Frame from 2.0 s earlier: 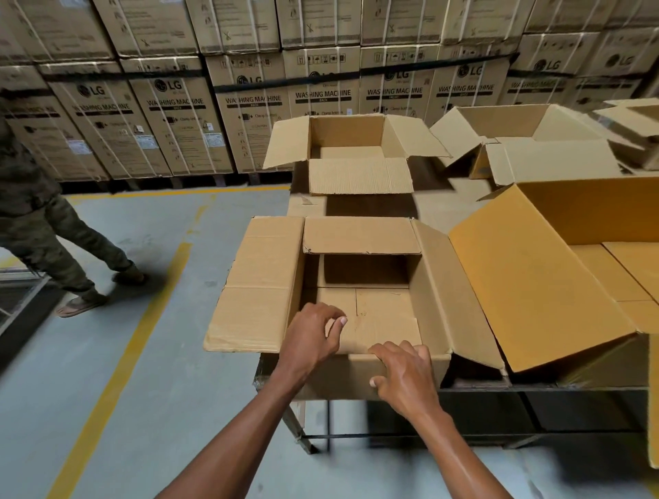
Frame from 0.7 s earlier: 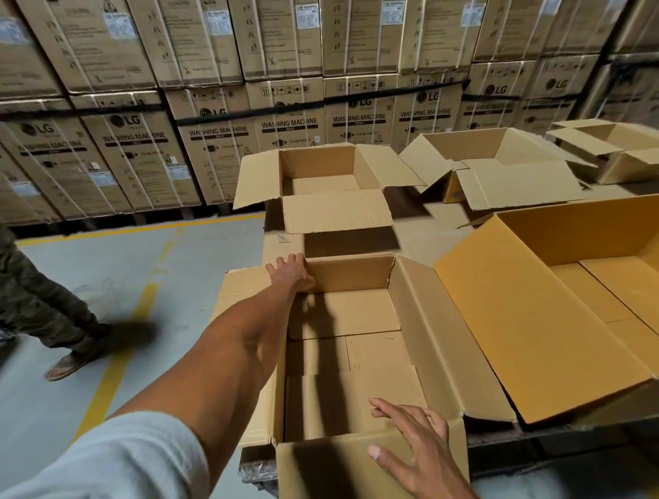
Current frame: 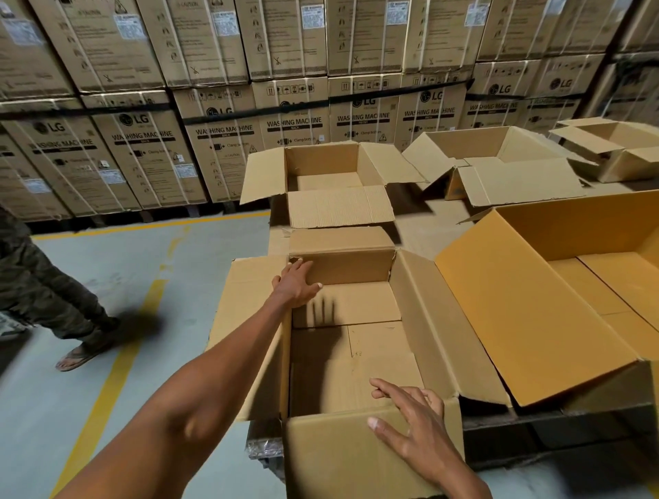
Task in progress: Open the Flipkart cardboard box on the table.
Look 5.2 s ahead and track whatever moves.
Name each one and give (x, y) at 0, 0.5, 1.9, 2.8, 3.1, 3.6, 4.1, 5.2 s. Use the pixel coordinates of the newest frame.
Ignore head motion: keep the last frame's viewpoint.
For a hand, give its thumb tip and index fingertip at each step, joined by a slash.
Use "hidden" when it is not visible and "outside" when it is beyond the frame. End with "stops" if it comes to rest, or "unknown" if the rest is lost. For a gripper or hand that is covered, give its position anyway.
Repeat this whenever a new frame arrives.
brown Flipkart cardboard box: (350, 337) (357, 318) stops
left hand: (320, 284)/(309, 260) (339, 369)/(345, 359) outside (38, 290)/(52, 285) (71, 236)/(82, 234) (164, 163)/(170, 164) (213, 125)/(218, 124) (348, 96)/(351, 95)
right hand: (370, 420)/(373, 377) (397, 388)/(397, 363) (229, 497)/(225, 477) (108, 275)/(106, 267) (130, 227)/(128, 221) (197, 174)/(198, 171) (247, 129)/(247, 126) (355, 105)/(358, 103)

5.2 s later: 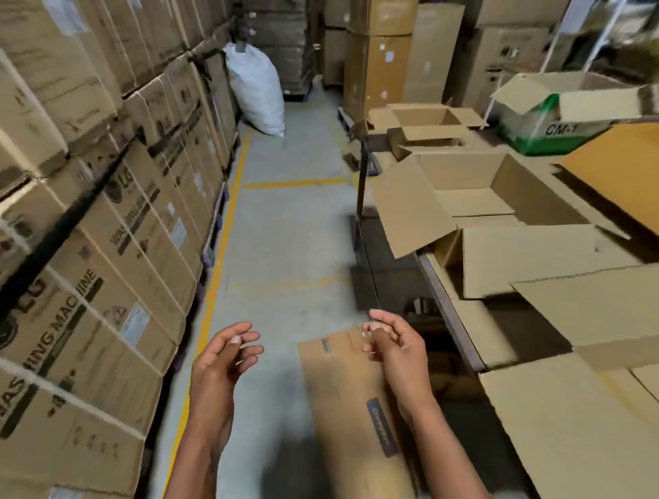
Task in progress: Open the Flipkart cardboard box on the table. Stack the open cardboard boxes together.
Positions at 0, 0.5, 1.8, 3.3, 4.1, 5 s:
plain tan cardboard box: (484, 206) (484, 206) (468, 202) (452, 187) (453, 184) (437, 181)
left hand: (239, 339)/(251, 326) (270, 199)/(282, 199) (405, 140)/(407, 146) (433, 100)/(451, 87) (433, 101)/(454, 81) (420, 99)/(438, 83)
right hand: (374, 326)/(371, 313) (365, 237)/(366, 230) (439, 213)/(459, 223) (466, 221)/(473, 233) (503, 153)/(525, 157) (421, 164)/(446, 153)

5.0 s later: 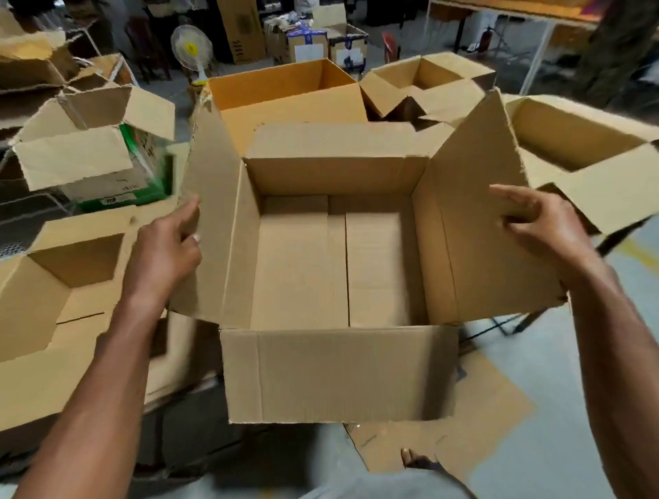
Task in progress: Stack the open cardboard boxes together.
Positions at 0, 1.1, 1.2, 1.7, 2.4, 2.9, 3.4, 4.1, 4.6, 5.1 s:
plain tan cardboard box: (340, 257) outside outside outside outside outside (632, 50) (499, 31) (430, 23) (369, 27)
left hand: (197, 238)/(191, 189) outside outside outside outside outside (583, 51)/(578, 38) (469, 33)/(463, 24) (407, 23)/(401, 15) (356, 31)/(346, 24)
right hand: (502, 223)/(494, 184) outside outside outside outside outside outside (527, 13)/(516, 10) (446, 10)/(437, 6) (374, 13)/(366, 10)

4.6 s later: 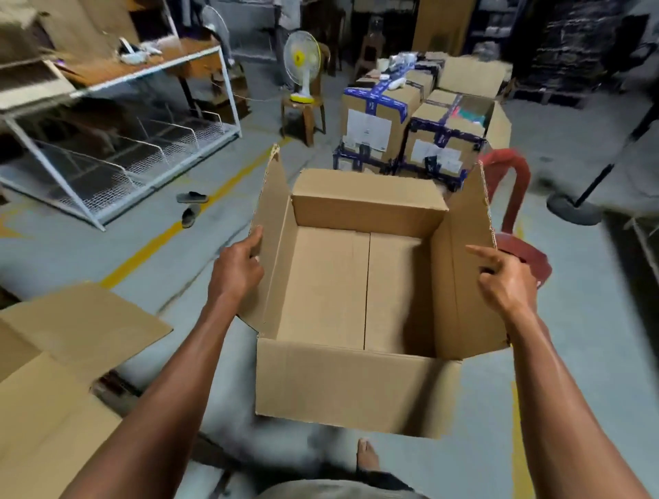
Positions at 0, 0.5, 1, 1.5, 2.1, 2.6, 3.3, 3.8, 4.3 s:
plain tan cardboard box: (362, 290) (279, 186) (198, 138) (101, 83) outside outside outside outside outside
left hand: (250, 259)/(261, 224) (186, 189)/(182, 164) (109, 138)/(96, 118) outside outside outside outside outside outside
right hand: (488, 279)/(470, 246) (350, 154)/(337, 138) (254, 109)/(242, 98) (136, 45)/(117, 31) outside outside outside outside outside

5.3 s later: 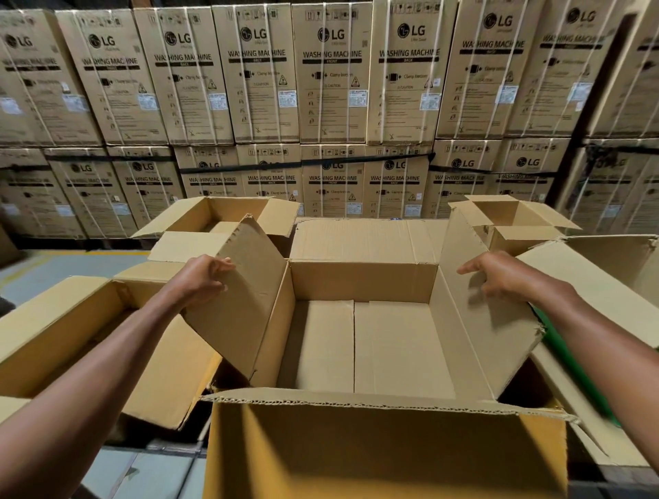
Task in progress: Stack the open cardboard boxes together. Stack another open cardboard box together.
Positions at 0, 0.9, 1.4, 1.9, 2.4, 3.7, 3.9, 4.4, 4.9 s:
plain tan cardboard box: (362, 340) (363, 329) (364, 328) (369, 329) (370, 329) (325, 280) stops
left hand: (222, 288)/(231, 261) (216, 315)/(228, 287) (217, 316)/(240, 297) (213, 320)/(233, 303) (217, 319)/(227, 304) outside outside outside outside
right hand: (485, 296)/(461, 270) (517, 317)/(494, 297) (541, 332)/(518, 317) (554, 336)/(529, 321) (539, 338)/(526, 319) outside outside outside outside

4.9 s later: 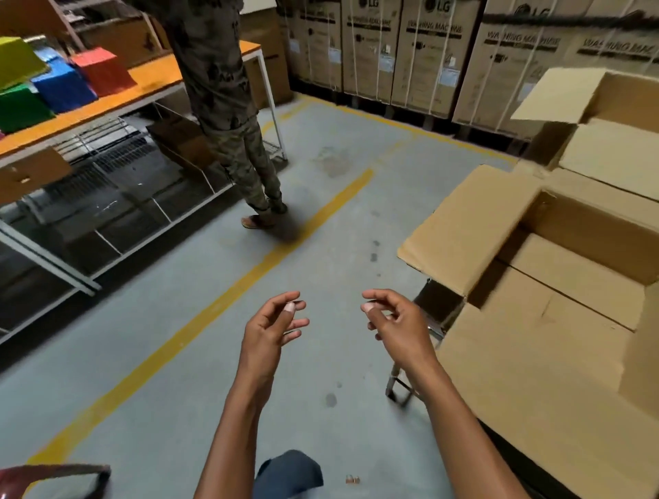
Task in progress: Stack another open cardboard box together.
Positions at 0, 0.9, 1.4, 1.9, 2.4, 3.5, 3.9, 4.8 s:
shallow cardboard box with clear tape inside: (618, 129) (618, 129) (618, 129) (618, 129) (618, 129) (632, 148) (632, 167) (638, 153)
left hand: (292, 305)/(299, 296) (385, 120)/(392, 121) (445, 78)/(451, 80) (536, 37)/(541, 39) (621, 35)/(625, 39) outside outside outside
right hand: (368, 305)/(363, 296) (423, 143)/(425, 137) (480, 89)/(483, 85) (535, 75)/(541, 69) (584, 73)/(594, 68) (592, 91)/(601, 89) (598, 151)/(599, 167) outside

